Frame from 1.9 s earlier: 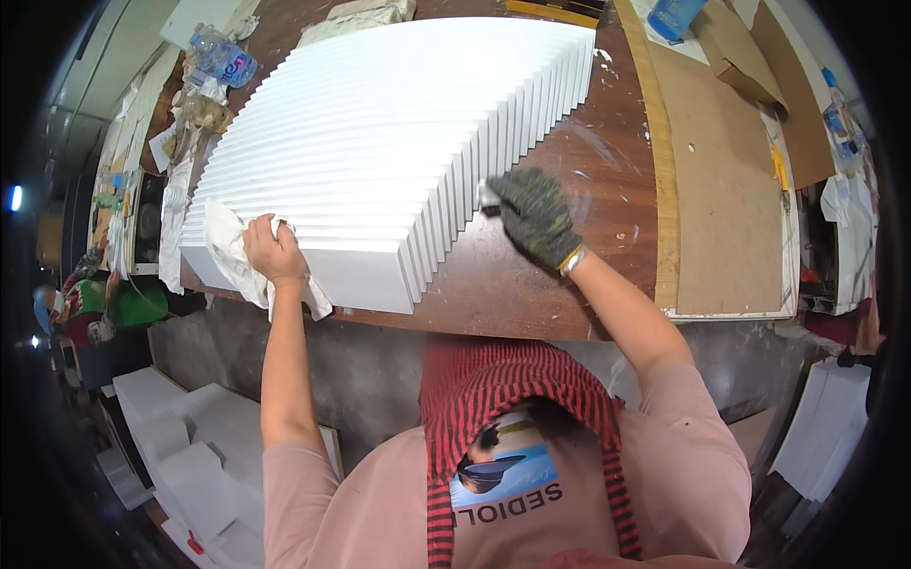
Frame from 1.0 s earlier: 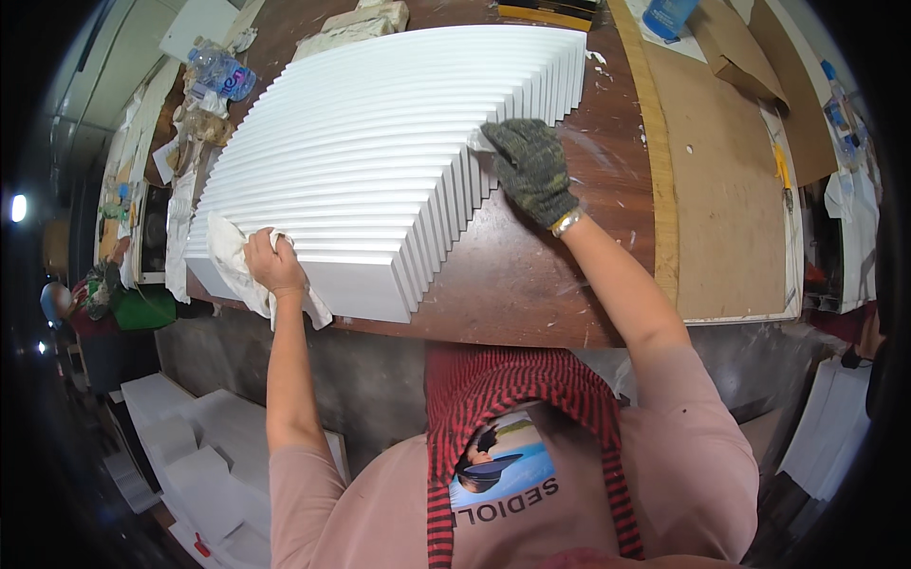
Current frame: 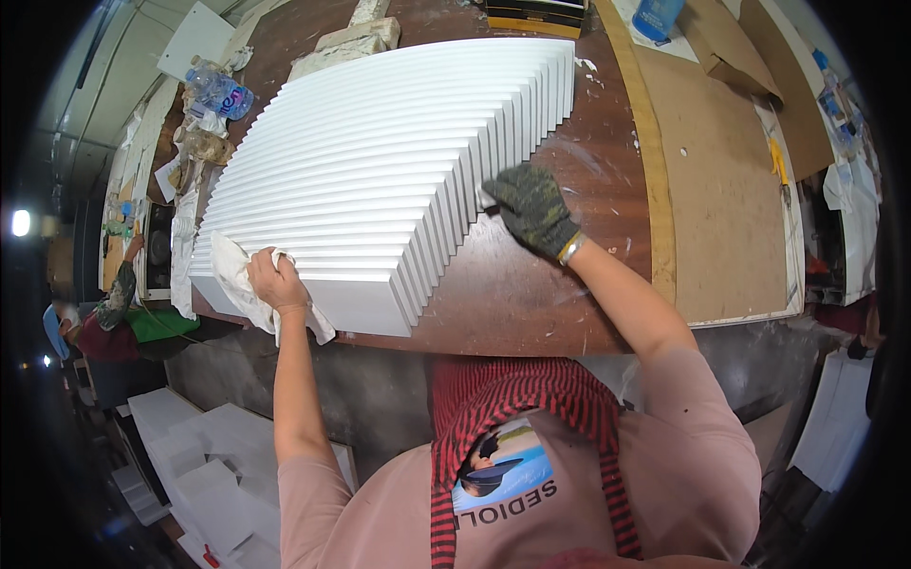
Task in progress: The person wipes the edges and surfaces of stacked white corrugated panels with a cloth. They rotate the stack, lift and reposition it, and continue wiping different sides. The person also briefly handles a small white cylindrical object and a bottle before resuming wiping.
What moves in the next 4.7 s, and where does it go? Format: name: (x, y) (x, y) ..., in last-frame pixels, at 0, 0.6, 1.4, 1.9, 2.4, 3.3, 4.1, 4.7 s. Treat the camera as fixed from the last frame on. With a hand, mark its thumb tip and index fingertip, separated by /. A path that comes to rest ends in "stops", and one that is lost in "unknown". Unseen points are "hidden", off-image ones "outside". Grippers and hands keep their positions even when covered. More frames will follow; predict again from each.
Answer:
small white block: (487, 198) (493, 142) (508, 133) (507, 115) (514, 129) (528, 123) (538, 88) (544, 136)
right hand: (489, 197)/(486, 181) (503, 159)/(503, 138) (513, 150)/(513, 128) (515, 142)/(516, 123) (519, 141)/(521, 123) (529, 134)/(532, 116) (540, 104)/(545, 87) (550, 139)/(547, 123)

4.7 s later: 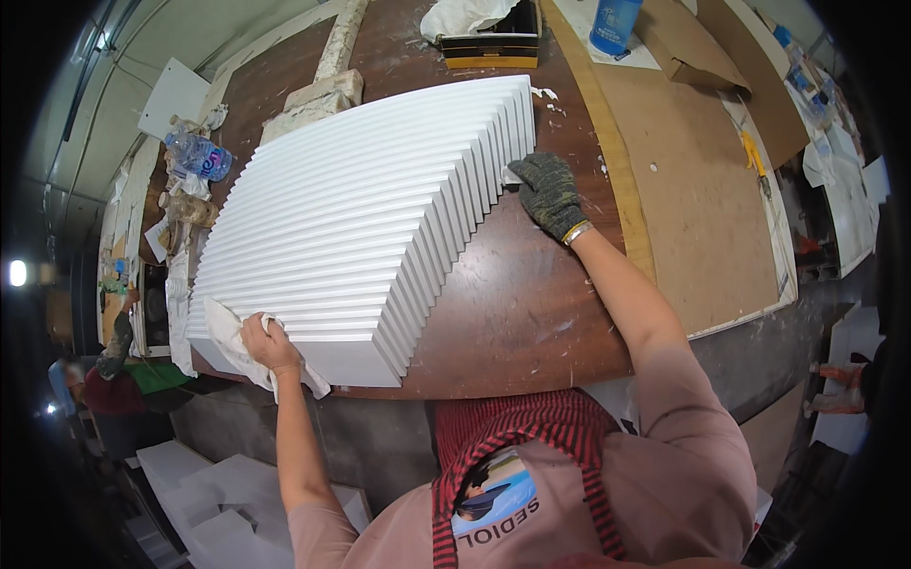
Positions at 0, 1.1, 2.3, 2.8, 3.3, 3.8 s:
small white block: (511, 175) (522, 111) (503, 113) (527, 124) (527, 148) (533, 152)
right hand: (517, 176)/(512, 161) (521, 119)/(525, 104) (508, 121)/(513, 101) (523, 130)/(527, 115) (522, 145)/(527, 128) (536, 154)/(533, 141)

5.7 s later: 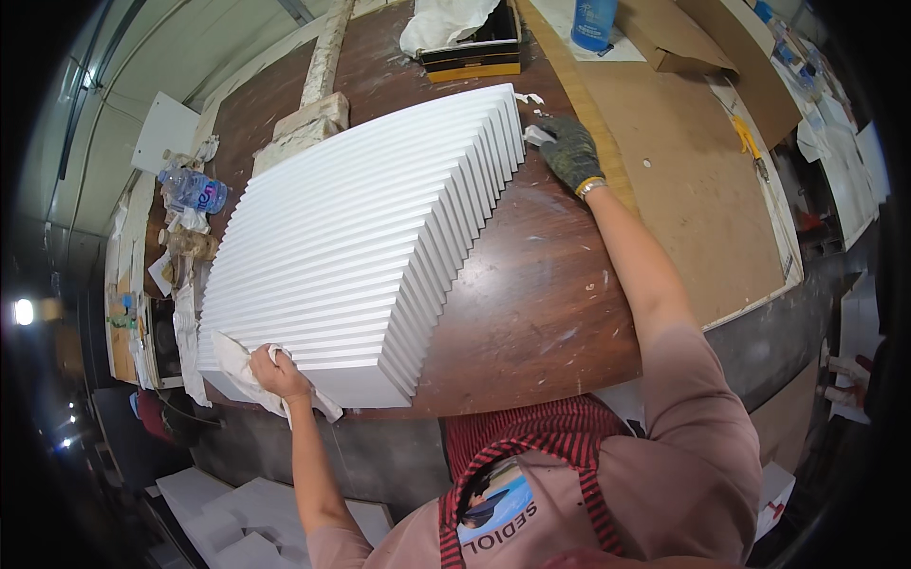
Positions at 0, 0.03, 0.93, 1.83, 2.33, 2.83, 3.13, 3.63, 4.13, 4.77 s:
white wiping cloth: (249, 374) (249, 374) (255, 377) (248, 358) (286, 346) (288, 348) (363, 295) (455, 320) (435, 306) (422, 267)
small white block: (538, 137) (541, 136) (530, 219) (297, 323) (200, 365) hidden hidden hidden hidden hidden
left hand: (277, 353)/(271, 346) (277, 353)/(271, 346) (283, 346)/(277, 341) (299, 353)/(284, 319) (202, 359)/(203, 365) (194, 357)/(184, 360) (289, 350)/(271, 326) (333, 347)/(322, 324) (322, 346)/(317, 324) (321, 347)/(314, 324)
right hand: (541, 134)/(539, 117) (546, 134)/(544, 118) (531, 231)/(532, 205) (297, 342)/(296, 293) (313, 351)/(291, 319) (299, 367)/(299, 334) (392, 300)/(388, 275) (468, 337)/(463, 313) (394, 326)/(399, 297) (416, 281)/(422, 259)

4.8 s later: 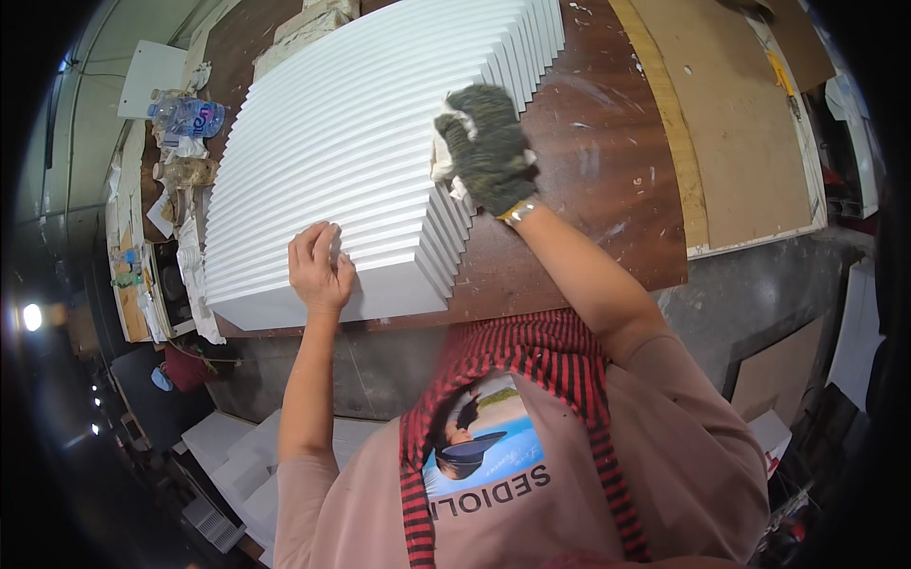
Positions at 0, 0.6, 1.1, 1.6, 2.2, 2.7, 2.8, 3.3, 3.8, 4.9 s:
white wiping cloth: (455, 154) (482, 204) (447, 238) (474, 197) (462, 245) (471, 177) (445, 162) (482, 217) (491, 133) (518, 114)
right hand: (449, 168)/(455, 146) (467, 171)/(471, 164) (447, 241)/(446, 229) (488, 211)/(473, 195) (455, 248)/(462, 227) (462, 195)/(466, 174) (460, 191)/(464, 158) (480, 189)/(469, 161) (494, 148)/(491, 116) (515, 104)/(506, 73)

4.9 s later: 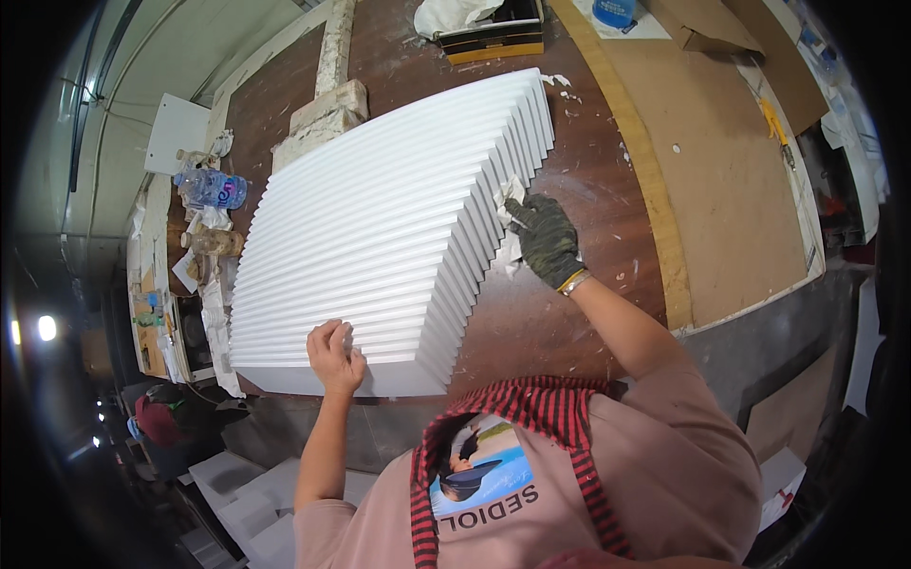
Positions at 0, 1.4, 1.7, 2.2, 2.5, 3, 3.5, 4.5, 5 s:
white wiping cloth: (511, 216) (508, 170) (500, 183) (467, 235) (463, 218) (457, 307) (517, 127) (546, 138) (568, 168)
right hand: (507, 206)/(499, 176) (512, 193)/(508, 165) (502, 180)/(501, 166) (465, 247)/(465, 229) (470, 236)/(463, 221) (443, 307)/(438, 285) (515, 129)/(524, 115) (546, 116)/(549, 105) (549, 141)/(550, 125)

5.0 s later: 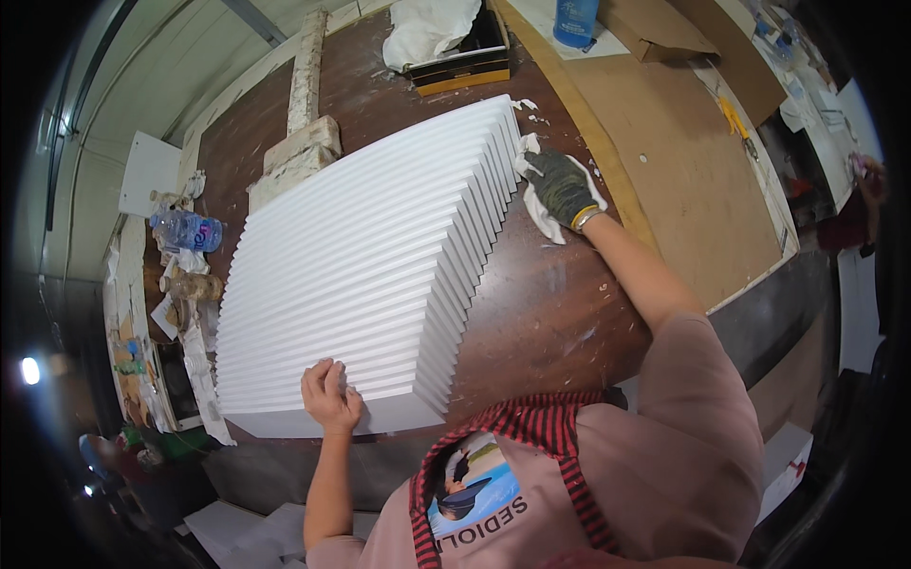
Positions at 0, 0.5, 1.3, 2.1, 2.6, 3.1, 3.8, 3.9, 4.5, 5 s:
white wiping cloth: (541, 189) (521, 176) (599, 156) (464, 213) (475, 249) (478, 316) (268, 292) (295, 281) (297, 223) (541, 130)
left hand: (349, 387)/(338, 365) (349, 384)/(337, 364) (347, 381)/(336, 360) (347, 379)/(335, 358) (350, 378)/(338, 357) (353, 370)/(341, 352) (280, 307)/(270, 280) (311, 302)/(291, 270) (280, 222)/(283, 189) (522, 138)/(539, 117)
right hand: (521, 165)/(520, 149) (500, 168)/(496, 154) (627, 135)/(618, 110) (454, 248)/(460, 214) (451, 271)/(467, 243) (465, 334)/(465, 312) (418, 385)/(453, 321) (419, 386)/(453, 323) (415, 402)/(450, 331) (418, 396)/(449, 334)

